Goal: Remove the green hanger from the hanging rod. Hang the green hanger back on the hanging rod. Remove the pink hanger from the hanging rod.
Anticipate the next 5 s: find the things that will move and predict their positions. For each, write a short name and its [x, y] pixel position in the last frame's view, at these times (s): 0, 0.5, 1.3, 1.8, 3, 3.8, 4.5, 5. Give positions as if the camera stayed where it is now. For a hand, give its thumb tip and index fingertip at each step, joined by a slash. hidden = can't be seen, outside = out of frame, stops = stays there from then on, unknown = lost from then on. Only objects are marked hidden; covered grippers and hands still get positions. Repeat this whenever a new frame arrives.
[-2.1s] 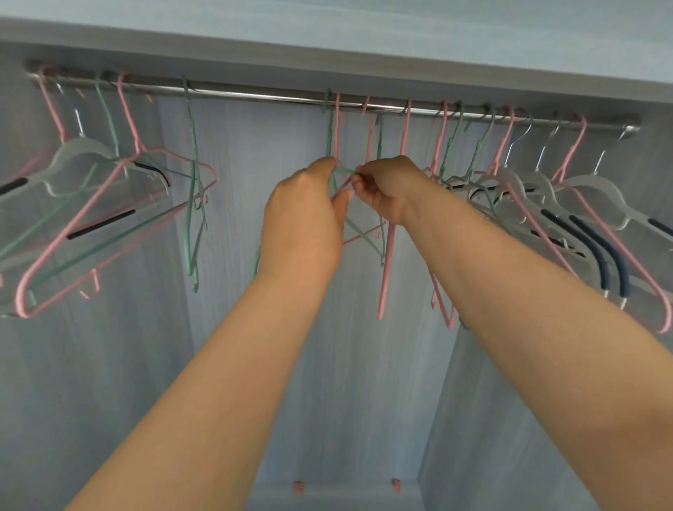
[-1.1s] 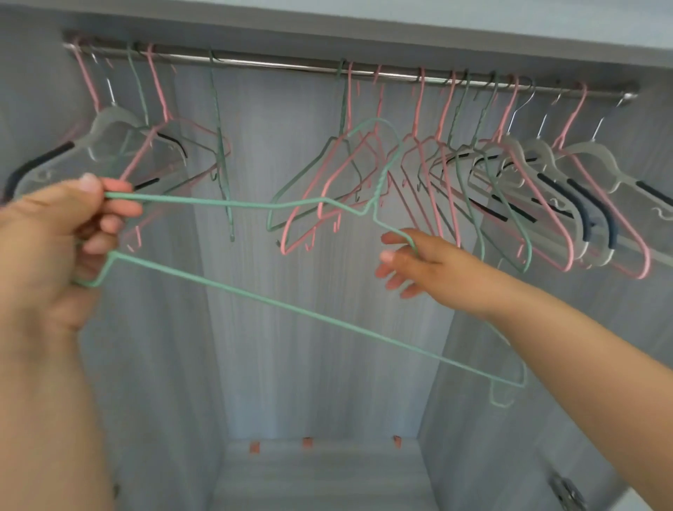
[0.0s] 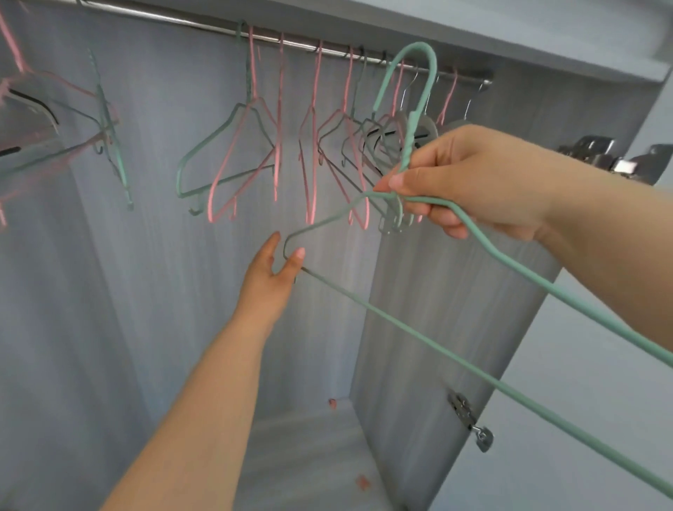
green wire hanger: [421, 263] [398, 234] [316, 161] [308, 145] [296, 160] stops
pink hanger: [279, 148] [279, 148] [279, 148] [279, 148] [279, 148] [263, 133] [305, 184] [326, 230]
left hand: [301, 249]/[281, 230] [329, 202]/[330, 198] [331, 184]/[337, 164] [332, 197]/[336, 178] [310, 205]/[299, 208] [290, 176]/[281, 146] [310, 245]/[304, 217] [270, 261]/[228, 220]
right hand: [383, 187]/[390, 215] [367, 146]/[364, 164] [314, 107]/[310, 116] [297, 92]/[297, 103] [284, 133]/[292, 137] [276, 122]/[275, 128] [317, 157]/[319, 159] [382, 215]/[353, 209]

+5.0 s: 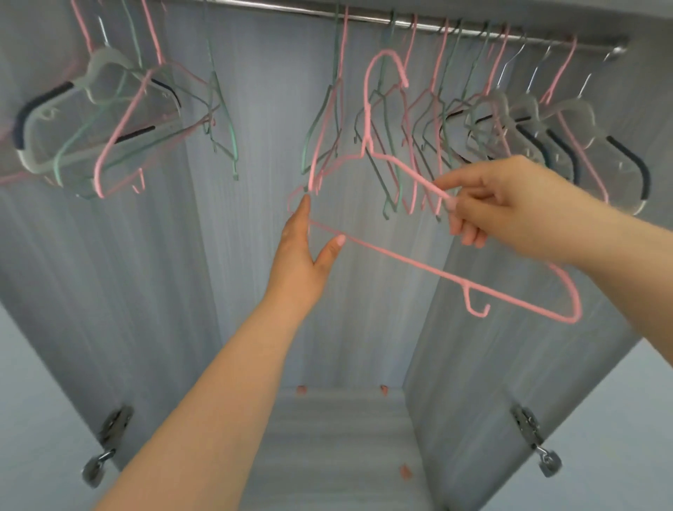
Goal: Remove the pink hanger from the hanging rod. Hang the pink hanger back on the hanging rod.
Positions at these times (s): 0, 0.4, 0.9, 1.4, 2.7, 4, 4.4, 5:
pink hanger: [394, 205] [374, 263] [300, 282] [199, 250] [306, 156] [331, 113] [359, 122] [367, 135]
left hand: [338, 237]/[305, 196] [295, 255]/[277, 221] [79, 335]/[131, 320] outside [276, 206]/[273, 219] [301, 115]/[303, 130] unknown
right hand: [457, 199]/[426, 192] [499, 252]/[481, 263] [416, 258]/[399, 257] [294, 225]/[291, 212] [302, 122]/[301, 130] [348, 53]/[356, 61] [355, 78]/[352, 78] [358, 97]/[372, 93]

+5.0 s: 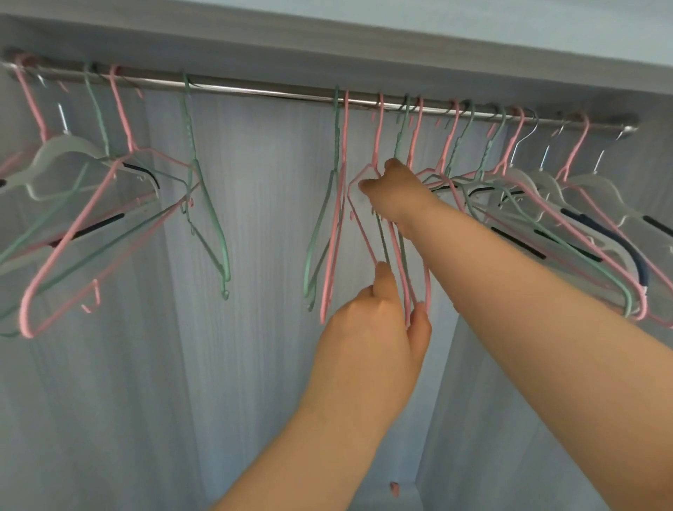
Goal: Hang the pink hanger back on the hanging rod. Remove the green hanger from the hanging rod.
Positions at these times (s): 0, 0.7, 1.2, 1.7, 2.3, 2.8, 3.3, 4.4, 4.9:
pink hanger: [336, 232] [344, 214] [368, 199] [362, 225] [343, 225] stops
green wire hanger: [321, 232] [321, 232] [326, 209] [331, 210] [324, 213] [301, 192] [259, 271] [272, 403] [269, 383]
left hand: [425, 302]/[392, 265] [342, 250]/[341, 214] [368, 232]/[377, 230] [353, 238]/[359, 233] [304, 232]/[311, 234] [283, 192]/[291, 181] [199, 266]/[211, 265] [141, 397]/[156, 398] [196, 392]/[171, 384]
right hand: [365, 183]/[379, 175] [344, 197]/[344, 214] [372, 198]/[372, 203] [356, 198]/[355, 204] [341, 201]/[332, 184] [315, 202]/[308, 190] [314, 257]/[309, 229] [294, 348]/[325, 319] [319, 369]/[303, 379]

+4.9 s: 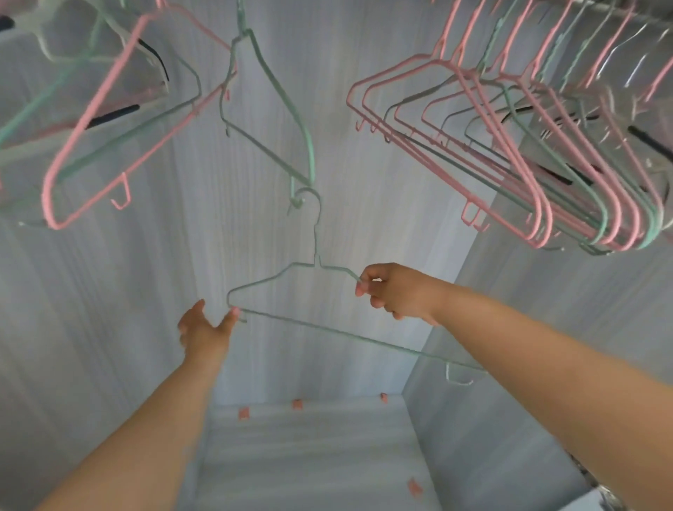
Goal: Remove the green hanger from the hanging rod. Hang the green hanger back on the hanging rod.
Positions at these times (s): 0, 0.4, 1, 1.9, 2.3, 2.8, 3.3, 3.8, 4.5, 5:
green wire hanger: [326, 300] [359, 273] [368, 173] [364, 118] [367, 136] [379, 130] stops
green wire hanger: [265, 111] [265, 111] [265, 111] [265, 111] [265, 111] [242, 70] [246, 13] [264, 140] [277, 287] [161, 294]
left hand: [235, 310]/[205, 302] [377, 326]/[384, 308] [402, 282]/[401, 240] [386, 193]/[382, 143] [414, 207]/[392, 169] [382, 180]/[284, 61] [328, 141]/[298, 75] [210, 173]/[161, 144] [127, 265]/[136, 298] [42, 317]/[90, 344]
right hand: [376, 289]/[362, 297] [367, 260]/[352, 263] [375, 139]/[358, 138] [372, 103]/[363, 85] [366, 86]/[383, 89] [281, 93]/[287, 114] [284, 34]/[266, 50] [312, 114]/[302, 131] [414, 198]/[381, 216] [348, 14]/[308, 23]

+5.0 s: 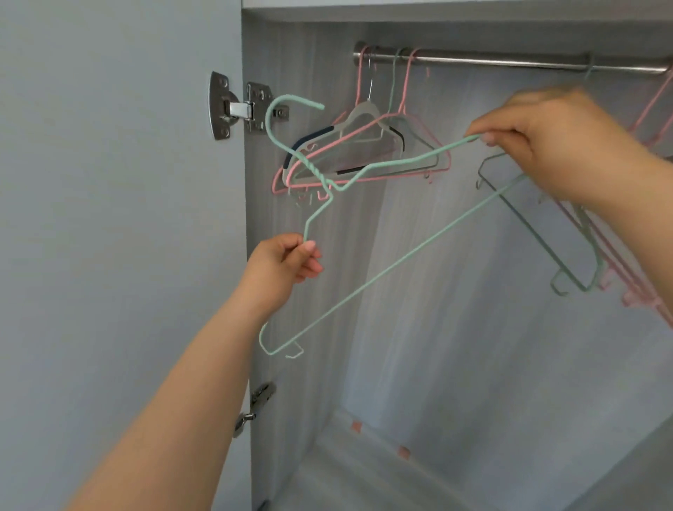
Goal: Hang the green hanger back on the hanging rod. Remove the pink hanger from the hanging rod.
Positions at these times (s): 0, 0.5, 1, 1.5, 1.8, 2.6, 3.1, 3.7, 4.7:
green wire hanger: [357, 227] [319, 245] [389, 251] [436, 165] [443, 139] [401, 137] stops
pink hanger: [384, 150] [384, 150] [384, 150] [384, 150] [384, 150] [384, 150] [373, 163] [412, 164] [393, 177]
green wire hanger: [373, 148] [373, 148] [373, 148] [373, 148] [373, 148] [373, 148] [373, 148] [373, 148] [353, 159]
left hand: [309, 242]/[320, 257] [284, 246]/[304, 234] [392, 253]/[388, 219] [410, 223]/[426, 211] [425, 200]/[437, 177] [422, 209]/[418, 183] [360, 190]/[360, 176] [394, 194]/[397, 191] [336, 192]/[347, 170]
right hand: [477, 132]/[468, 131] [382, 187]/[377, 163] [405, 199]/[402, 216] [465, 118]/[458, 122] [479, 102]/[476, 103] [460, 108]/[497, 97] [372, 147]/[366, 150] [413, 151]/[402, 156] [364, 153]/[351, 160]

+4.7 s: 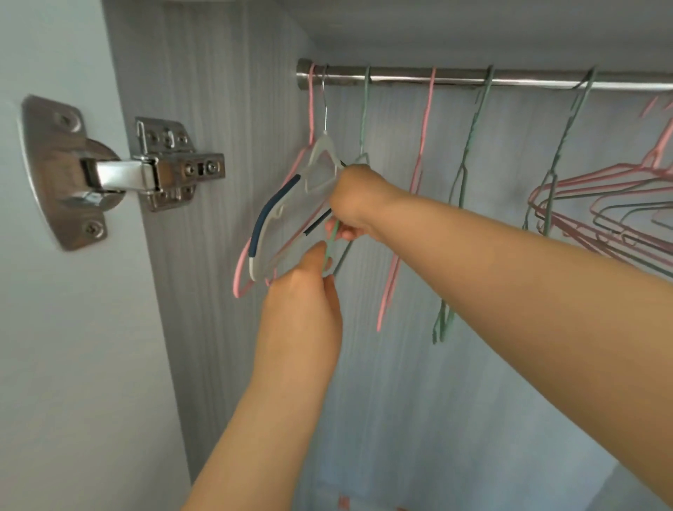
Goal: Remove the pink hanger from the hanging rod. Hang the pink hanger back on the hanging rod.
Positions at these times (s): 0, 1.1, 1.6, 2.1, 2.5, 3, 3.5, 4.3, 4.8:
green wire hanger: [345, 227] [400, 240] stops
grey hanger with navy pads: [300, 205] [295, 203] [322, 198] [327, 204] [341, 223] [341, 223] [341, 223] [362, 197] [344, 221]
pink hanger: [279, 216] [279, 216] [279, 216] [279, 216] [285, 203] [297, 219] [300, 211] [319, 202] [319, 202]
left hand: [319, 274]/[327, 238] [271, 239]/[255, 210] [273, 230]/[283, 187] [296, 229]/[301, 227] [258, 243]/[234, 194] [264, 244]/[276, 232] [265, 249]/[264, 240] [390, 211]/[387, 176] [360, 246]/[348, 220]
right hand: [340, 206]/[326, 219] [289, 189]/[281, 185] [313, 176]/[304, 181] [324, 190]/[311, 197] [302, 160]/[306, 163] unknown

